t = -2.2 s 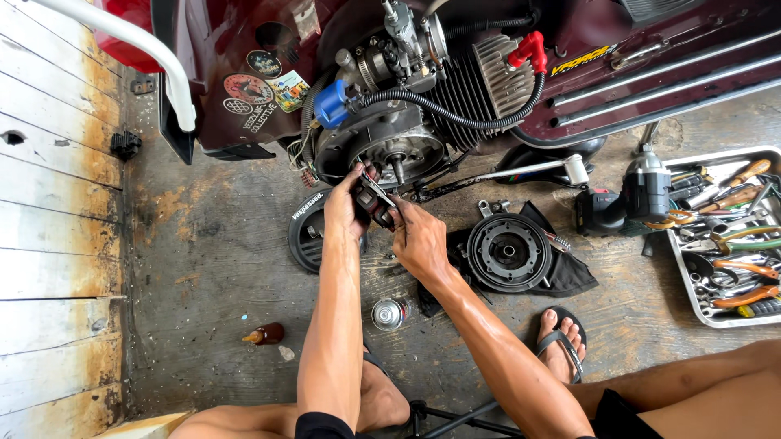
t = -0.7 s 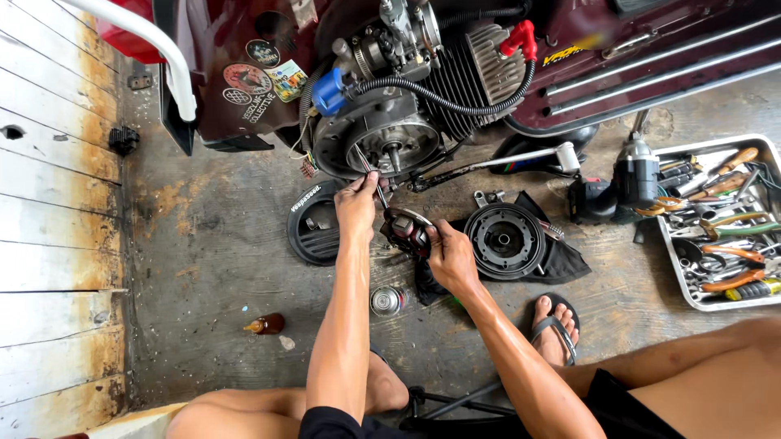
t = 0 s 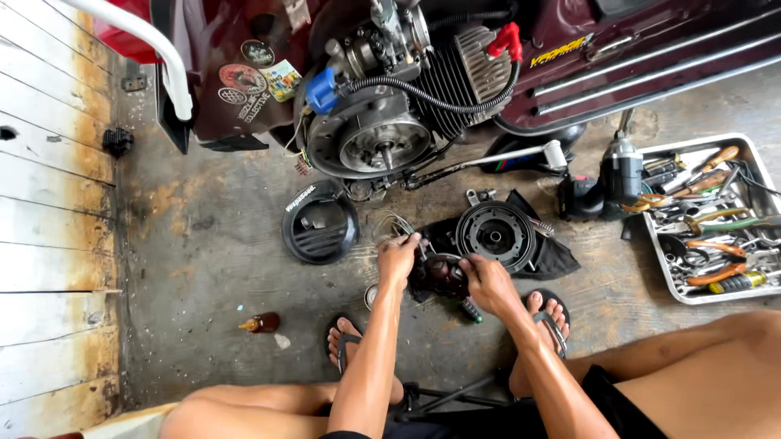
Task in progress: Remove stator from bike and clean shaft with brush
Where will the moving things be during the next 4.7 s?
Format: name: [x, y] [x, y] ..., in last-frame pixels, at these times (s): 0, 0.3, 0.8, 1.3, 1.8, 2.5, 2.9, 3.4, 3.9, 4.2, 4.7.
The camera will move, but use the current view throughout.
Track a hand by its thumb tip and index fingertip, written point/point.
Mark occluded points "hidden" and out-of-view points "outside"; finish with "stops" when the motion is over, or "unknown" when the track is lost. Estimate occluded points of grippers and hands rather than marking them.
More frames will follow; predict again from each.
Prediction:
stator plate with coils and wires: [444, 273] [465, 273] [381, 252] [330, 229] [312, 238] [324, 238] stops
flat curved metal pry tool: hidden hidden hidden hidden hidden [461, 271] [461, 271] [458, 253] [460, 255] [422, 227] [394, 176]
left hand: [426, 234]/[419, 239] [423, 258]/[423, 257] [406, 292]/[352, 225] [334, 269]/[308, 202] [313, 266]/[299, 220] [334, 256]/[311, 225] [335, 255]/[313, 222] [336, 256]/[316, 220] [330, 256]/[308, 216] [318, 270]/[306, 241] [293, 263]/[286, 241]
right hand: [462, 261]/[465, 270] [490, 260]/[481, 264] [400, 232]/[388, 239] [338, 206]/[334, 210] [431, 219]/[424, 216] [479, 229]/[476, 229] [475, 230]/[472, 230] [472, 285]/[474, 272] [469, 289]/[482, 284] [442, 253]/[444, 252] [399, 211]/[401, 200]

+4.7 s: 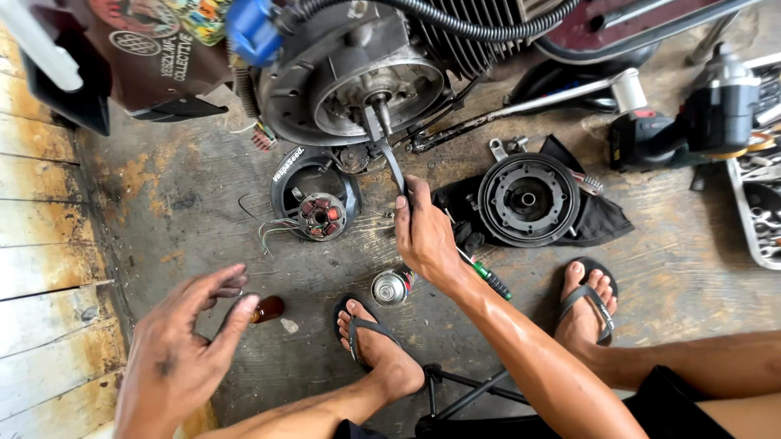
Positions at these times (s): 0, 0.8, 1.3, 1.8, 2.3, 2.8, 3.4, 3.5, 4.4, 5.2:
flat curved metal pry tool: [389, 156] [351, 140] [350, 133] [380, 157] [394, 152] [411, 148] [432, 139] [399, 159] [403, 158] [480, 193]
left hand: [252, 305]/[243, 266] [257, 263]/[255, 240] [256, 263]/[256, 238] [254, 270]/[254, 244] [257, 276]/[258, 250] [254, 285]/[253, 256] [252, 285]/[255, 257] [255, 283]/[258, 256] [266, 292]/[266, 263] [393, 116]/[397, 143]
right hand: [401, 202]/[402, 183] [362, 184]/[358, 171] [368, 187]/[368, 156] [398, 194]/[397, 186] [405, 192]/[406, 178] [430, 173]/[416, 150] [451, 180]/[451, 183] [419, 198]/[420, 186] [425, 198]/[419, 185] [494, 215]/[492, 201]

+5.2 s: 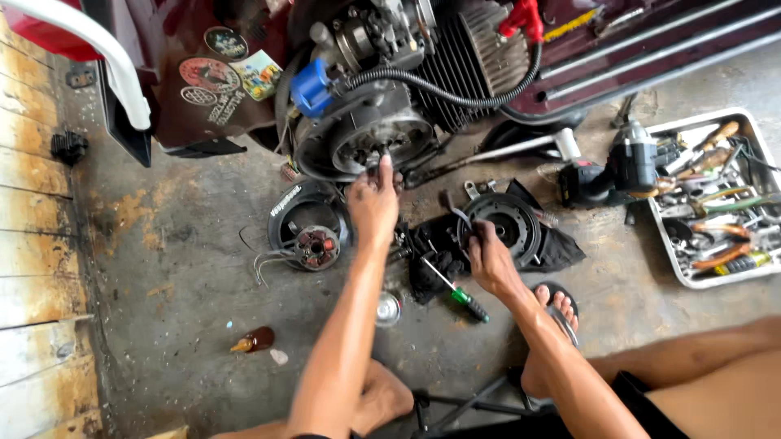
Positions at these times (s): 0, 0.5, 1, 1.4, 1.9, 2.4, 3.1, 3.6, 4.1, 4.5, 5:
flat curved metal pry tool: [463, 219] [430, 151] [476, 160] [602, 121] [588, 124] [567, 147] [564, 150] [576, 142] [596, 125] [580, 126] [576, 144]
chrome kick-start lever with white pedal: [498, 152] [498, 152] [498, 152] [498, 152] [496, 161] [485, 171] [475, 169] [481, 169] [490, 155] [491, 150] [486, 164]
left hand: [396, 158]/[396, 180] [386, 166]/[395, 167] [382, 165]/[388, 165] [385, 167]/[387, 167] [389, 162]/[391, 166] [391, 159]/[384, 167] [376, 158]/[368, 168] [375, 169]/[368, 172] [380, 161]/[374, 166] [387, 158]/[377, 161] [392, 158]/[381, 168]
right hand: [473, 239]/[471, 228] [440, 164]/[444, 158] [470, 169]/[477, 168] [596, 141]/[602, 143] [581, 142]/[587, 143] [559, 160]/[562, 164] [547, 163]/[556, 169] [575, 157]/[581, 161] [571, 144]/[581, 145] [554, 150]/[557, 154] [550, 151]/[550, 162]

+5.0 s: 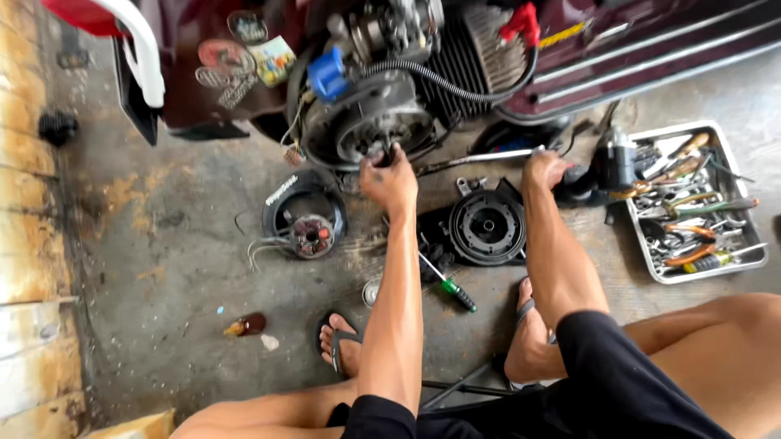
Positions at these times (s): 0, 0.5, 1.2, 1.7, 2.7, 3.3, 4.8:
flat curved metal pry tool: [570, 143] [572, 146] [561, 135] [605, 125] [477, 157] [421, 142] [403, 136]
chrome kick-start lever with white pedal: [484, 157] [490, 160] [482, 147] [493, 142] stops
left hand: [398, 143]/[387, 153] [396, 151]/[388, 154] [392, 135]/[384, 140] [394, 146]/[376, 133] [390, 142]/[390, 140] [362, 166]/[363, 158] [267, 192]/[277, 184]
right hand: [545, 149]/[544, 160] [547, 165]/[548, 176] [544, 146]/[541, 153] [583, 134]/[583, 141] [485, 171]/[481, 166] [426, 146]/[428, 136] [401, 148]/[409, 134]

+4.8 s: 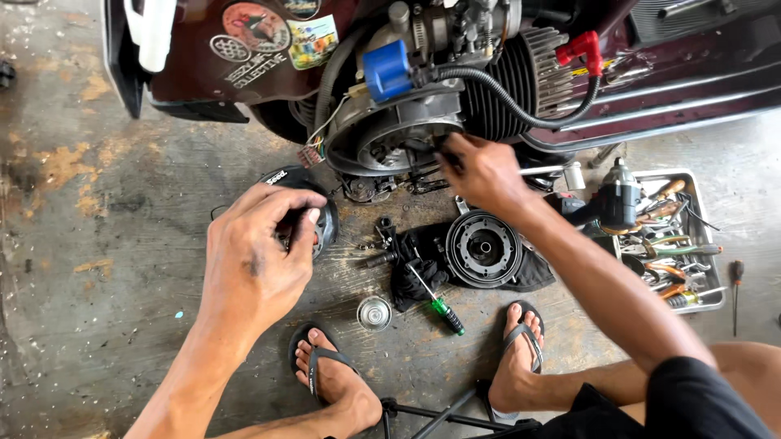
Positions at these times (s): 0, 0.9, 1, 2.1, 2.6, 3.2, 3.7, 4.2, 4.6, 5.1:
flat curved metal pry tool: [442, 152] [451, 163] [449, 154] [438, 158] [444, 157] [444, 165] [440, 167] [437, 154] [432, 164] [424, 164]
left hand: [307, 211]/[322, 203] [333, 211]/[342, 211] [334, 211]/[342, 210] [426, 171]/[420, 172] [426, 171]/[422, 171] [425, 170]/[423, 169] [421, 178]/[417, 177] [420, 174]/[416, 175] [416, 175]/[411, 174] [423, 179]/[417, 180]
right hand: [438, 165]/[448, 151] [443, 163]/[449, 174] [440, 157]/[444, 168] [434, 156]/[436, 158] [441, 158]/[440, 162] [444, 166]/[441, 176] [437, 171]/[439, 178] [437, 167]/[444, 168] [439, 171]/[441, 166] [438, 176]/[432, 163]

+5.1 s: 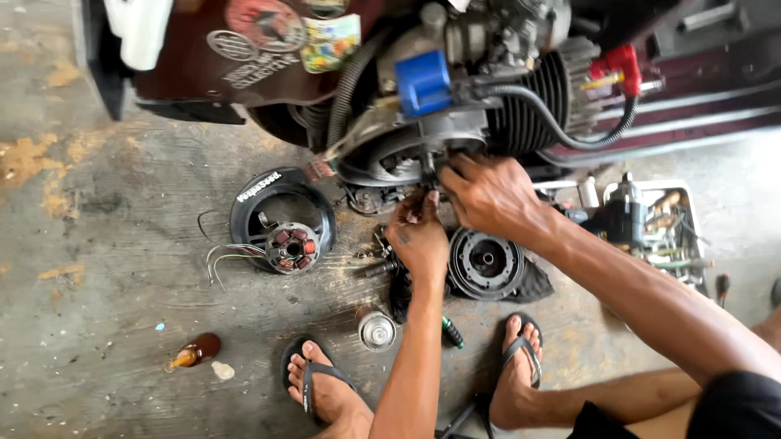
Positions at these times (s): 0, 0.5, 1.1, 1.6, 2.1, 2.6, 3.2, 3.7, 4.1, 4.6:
left hand: [434, 193]/[427, 194] [436, 191]/[432, 190] [436, 189]/[436, 189] [438, 187]/[439, 188] [435, 190]/[436, 190] [432, 191]/[432, 190] [437, 190]/[439, 190] [433, 193]/[434, 194] [437, 188]/[438, 187] [443, 188]/[445, 187]
right hand: [452, 191]/[446, 177] [451, 185]/[446, 173] [452, 180]/[442, 168] [446, 180]/[448, 169] [450, 182]/[448, 168] [447, 184]/[450, 171] [438, 176]/[444, 162] [440, 174]/[444, 159] [443, 186]/[447, 170] [446, 183]/[447, 166]

